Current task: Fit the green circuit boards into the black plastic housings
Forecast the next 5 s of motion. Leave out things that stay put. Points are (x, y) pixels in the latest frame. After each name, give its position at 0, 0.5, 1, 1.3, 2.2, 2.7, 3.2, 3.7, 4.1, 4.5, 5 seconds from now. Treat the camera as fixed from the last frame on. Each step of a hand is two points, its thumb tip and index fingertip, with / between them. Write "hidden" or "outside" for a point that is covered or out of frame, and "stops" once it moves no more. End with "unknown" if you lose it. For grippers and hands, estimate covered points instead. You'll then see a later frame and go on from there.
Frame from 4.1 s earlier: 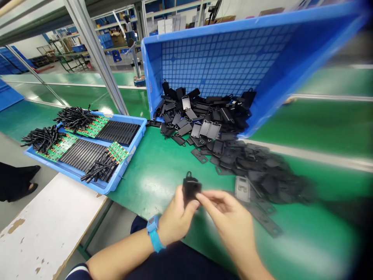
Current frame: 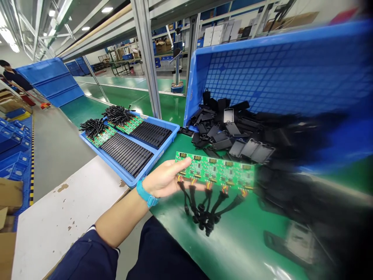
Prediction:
green circuit board with cables: (247, 177) (250, 184) (240, 181) (239, 183) (249, 183) (251, 187) (250, 187) (248, 189) (248, 190) (251, 191) (253, 194)
green circuit board with cables: (228, 173) (230, 178) (232, 182) (230, 185) (239, 188) (239, 192) (239, 192) (237, 194) (236, 198) (237, 199) (239, 201)
green circuit board with cables: (212, 170) (216, 176) (220, 183) (219, 186) (226, 192) (224, 198) (225, 199) (223, 199) (221, 202) stops
green circuit board with cables: (196, 166) (203, 175) (209, 184) (208, 188) (214, 197) (211, 201) (212, 203) (210, 203) (207, 205) stops
green circuit board with cables: (182, 163) (195, 179) (199, 188) (199, 191) (203, 202) (199, 205) (200, 208) (198, 207) (195, 208) stops
left hand: (191, 159)/(207, 165) (216, 186)/(220, 190) (212, 191)/(208, 172) (211, 192)/(207, 173) (216, 204)/(220, 184) (213, 205)/(215, 185) (214, 209)/(217, 187) (211, 207)/(214, 187) (210, 210)/(216, 192) (210, 212)/(216, 193) (207, 209)/(210, 189)

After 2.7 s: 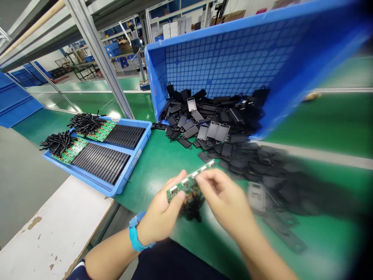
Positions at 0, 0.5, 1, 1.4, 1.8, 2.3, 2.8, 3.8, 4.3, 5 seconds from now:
green circuit board with cables: (210, 165) (209, 165) (209, 167) (209, 168) (211, 168) (213, 170) (210, 173) (207, 174) (213, 182) (187, 173)
green circuit board with cables: (200, 173) (200, 173) (199, 175) (199, 178) (200, 179) (202, 180) (200, 181) (197, 178) (201, 184) (178, 173)
green circuit board with cables: (191, 181) (191, 182) (190, 182) (188, 186) (189, 187) (189, 188) (187, 188) (184, 183) (187, 184) (170, 174)
green circuit board with cables: (181, 187) (181, 190) (180, 190) (178, 192) (180, 193) (179, 193) (177, 194) (173, 186) (176, 184) (161, 174)
green circuit board with cables: (172, 194) (172, 197) (170, 197) (169, 199) (170, 201) (168, 200) (166, 201) (160, 190) (164, 184) (162, 175)
left hand: (182, 191)/(184, 172) (183, 194)/(185, 173) (181, 194)/(183, 174) (181, 197)/(185, 178) (181, 199)/(185, 179) (179, 196)/(180, 176) (180, 199)/(180, 178) (172, 186)/(170, 171) (175, 181)/(179, 172) (175, 173)/(175, 172)
right hand: (200, 178)/(199, 184) (202, 181)/(196, 178) (204, 182)/(203, 189) (207, 173)/(208, 169) (210, 175)/(207, 176) (211, 180)/(211, 188) (215, 169)/(216, 169) (239, 205)/(240, 215) (228, 194)/(223, 190) (186, 169)/(185, 176)

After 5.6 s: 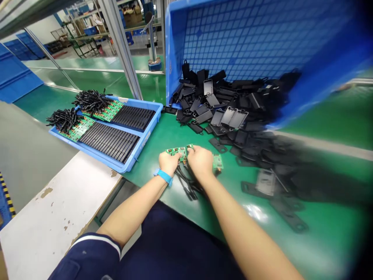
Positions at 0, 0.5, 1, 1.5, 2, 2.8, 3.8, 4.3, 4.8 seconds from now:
green circuit board with cables: (217, 163) (217, 163) (217, 163) (216, 163) (222, 163) (233, 162) (207, 167) (206, 167) (208, 172)
green circuit board with cables: (190, 149) (196, 157) stops
green circuit board with cables: (176, 152) (173, 154) (174, 160) stops
green circuit board with cables: (170, 152) (167, 155) (167, 161) stops
black plastic housing base: hidden hidden hidden hidden hidden (189, 156) (207, 168) (207, 168) (208, 174)
left hand: (181, 154)/(179, 157) (175, 155)/(176, 154) (171, 152)/(155, 140) (182, 111)/(178, 107) (179, 120)/(176, 116) (196, 158)/(198, 158) (212, 162)/(211, 159) (210, 163)/(210, 159) (215, 170)/(214, 166)
right hand: (190, 149)/(189, 154) (182, 156)/(181, 158) (198, 159)/(200, 153) (221, 176)/(225, 171) unknown

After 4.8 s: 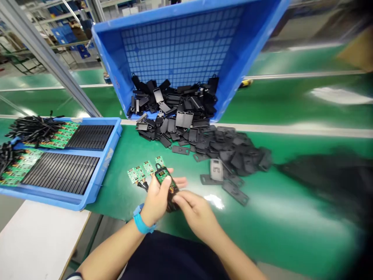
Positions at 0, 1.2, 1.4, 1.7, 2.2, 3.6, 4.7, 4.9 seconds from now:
green circuit board with cables: (160, 162) (160, 162) (160, 162) (160, 162) (160, 162) (169, 177) (168, 188) (151, 173)
black plastic housing base: (166, 180) (186, 177) (188, 180) (202, 190) hidden hidden hidden hidden
black plastic housing cover: (207, 180) (186, 177) (188, 180) (202, 190) hidden hidden hidden hidden
black plastic housing base: hidden hidden hidden hidden hidden (164, 177) (166, 188) (151, 174)
left hand: (169, 175)/(170, 170) (190, 182)/(189, 172) (191, 185)/(192, 175) (207, 199)/(200, 175) (163, 135)/(158, 134) (160, 173)/(162, 163) (167, 180)/(166, 176) (154, 170)/(155, 170)
right hand: (177, 195)/(177, 209) (195, 183)/(190, 182) (198, 186)/(191, 182) (209, 188)/(201, 186) unknown

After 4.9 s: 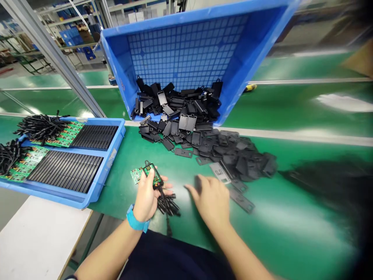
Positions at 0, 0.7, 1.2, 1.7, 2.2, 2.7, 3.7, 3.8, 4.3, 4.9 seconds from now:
green circuit board with cables: (153, 175) (174, 180) (172, 178) hidden hidden hidden hidden hidden hidden hidden
green circuit board with cables: (151, 169) (151, 169) (151, 169) (151, 169) (151, 169) (151, 169) (166, 172) (165, 171) stops
black plastic housing base: (153, 175) (174, 178) (175, 179) (176, 180) (194, 188) hidden hidden hidden hidden hidden
black plastic housing cover: (199, 184) (184, 181) (179, 179) (175, 180) (194, 188) hidden hidden hidden hidden hidden
left hand: (156, 171)/(157, 172) (181, 189)/(182, 180) (181, 191)/(181, 176) (178, 185)/(178, 174) (193, 195)/(192, 177) (147, 139)/(146, 136) (155, 165)/(160, 163) (156, 167)/(161, 163) (169, 170)/(167, 164) (165, 170)/(165, 167)
right hand: (189, 185)/(194, 179) (194, 179)/(195, 179) (186, 186)/(188, 183) (184, 189)/(183, 186) (198, 185)/(191, 180) unknown

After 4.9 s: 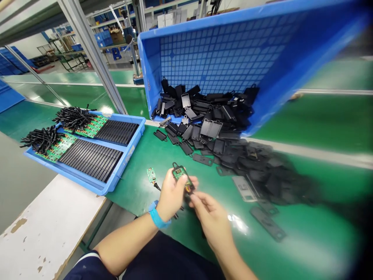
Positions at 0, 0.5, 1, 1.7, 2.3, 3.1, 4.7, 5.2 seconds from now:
green circuit board with cables: (182, 179) (184, 177) (184, 178) (186, 178) (155, 158) (211, 183) hidden hidden
black plastic housing base: (182, 179) (184, 178) (183, 179) (186, 179) (155, 158) (210, 183) (256, 222) outside
black plastic housing cover: hidden hidden hidden hidden hidden (236, 209) (256, 222) outside
left hand: (186, 175)/(184, 172) (187, 175)/(186, 171) (187, 176)/(185, 170) (191, 177)/(190, 171) (162, 159)/(162, 158) (205, 182)/(212, 189) (228, 210)/(221, 191) (167, 145)/(162, 145)
right hand: (191, 195)/(189, 196) (195, 195)/(193, 196) (195, 195)/(193, 196) (193, 192)/(192, 204) (194, 169)/(192, 169) (238, 208)/(241, 208) (276, 221)/(253, 218) outside

